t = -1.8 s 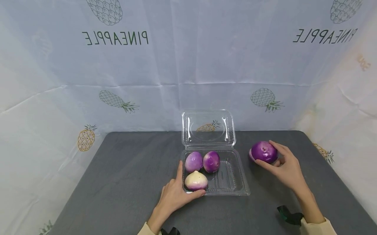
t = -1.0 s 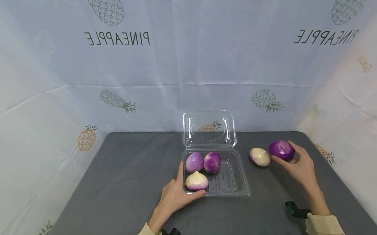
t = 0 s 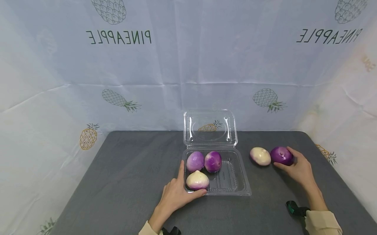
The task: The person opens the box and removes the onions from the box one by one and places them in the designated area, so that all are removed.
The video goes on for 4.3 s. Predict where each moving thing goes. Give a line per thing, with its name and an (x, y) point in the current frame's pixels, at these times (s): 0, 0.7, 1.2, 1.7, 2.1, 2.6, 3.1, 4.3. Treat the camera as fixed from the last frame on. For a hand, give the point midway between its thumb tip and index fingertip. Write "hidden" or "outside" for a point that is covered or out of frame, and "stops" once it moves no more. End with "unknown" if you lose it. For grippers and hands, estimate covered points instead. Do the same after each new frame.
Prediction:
right hand: (284, 156) (286, 158) (286, 158) (286, 155) (280, 152) (266, 151) (245, 155) (215, 164)

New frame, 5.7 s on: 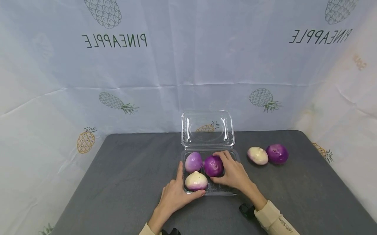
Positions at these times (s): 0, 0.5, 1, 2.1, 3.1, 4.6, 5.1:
dark purple onion: (213, 166) (213, 167) (214, 167) (214, 166) (214, 165) (216, 161) (227, 155)
right hand: (212, 169) (209, 171) (211, 169) (212, 167) (213, 167) (216, 163) (228, 158)

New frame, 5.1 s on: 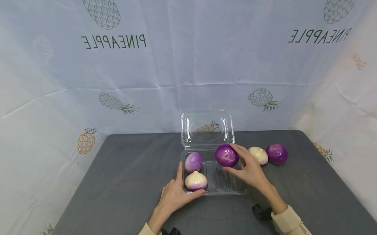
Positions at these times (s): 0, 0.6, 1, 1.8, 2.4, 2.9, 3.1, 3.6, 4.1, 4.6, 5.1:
dark purple onion: (227, 155) (248, 149) (266, 144) (293, 144) (303, 150) (299, 154) stops
right hand: (228, 158) (251, 151) (269, 147) (297, 145) (306, 151) (303, 155) (302, 155) (303, 155) (302, 153) stops

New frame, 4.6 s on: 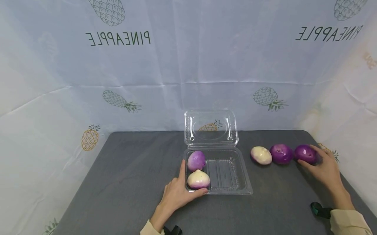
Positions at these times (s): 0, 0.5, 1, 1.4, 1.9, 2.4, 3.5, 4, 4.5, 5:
purple onion with pointed cream top: (199, 180) (199, 180) (199, 180) (199, 180) (199, 180) (199, 180) (199, 180) (201, 180) (215, 174) (215, 172)
right hand: (308, 154) (309, 152) (297, 149) (276, 149) (251, 155) (229, 166) (202, 180) (201, 184) (216, 177) (216, 175)

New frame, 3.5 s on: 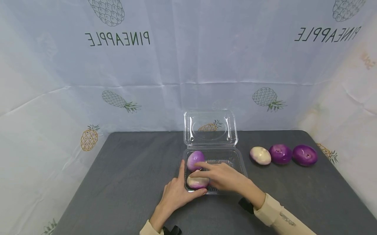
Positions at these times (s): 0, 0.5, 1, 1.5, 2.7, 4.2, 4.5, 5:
purple onion with pointed cream top: (198, 181) (200, 180) (214, 174) (214, 172) (216, 168) (232, 164) (240, 163) (255, 164)
right hand: (201, 181) (201, 184) (215, 177) (215, 175) (218, 171) (235, 168) (243, 167) (260, 170)

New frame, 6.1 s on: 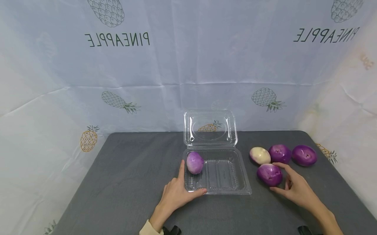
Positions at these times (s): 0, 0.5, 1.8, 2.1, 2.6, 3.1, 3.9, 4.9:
right hand: (275, 179) (277, 179) (277, 176) (277, 176) (277, 175) (272, 172) (243, 165) (200, 165)

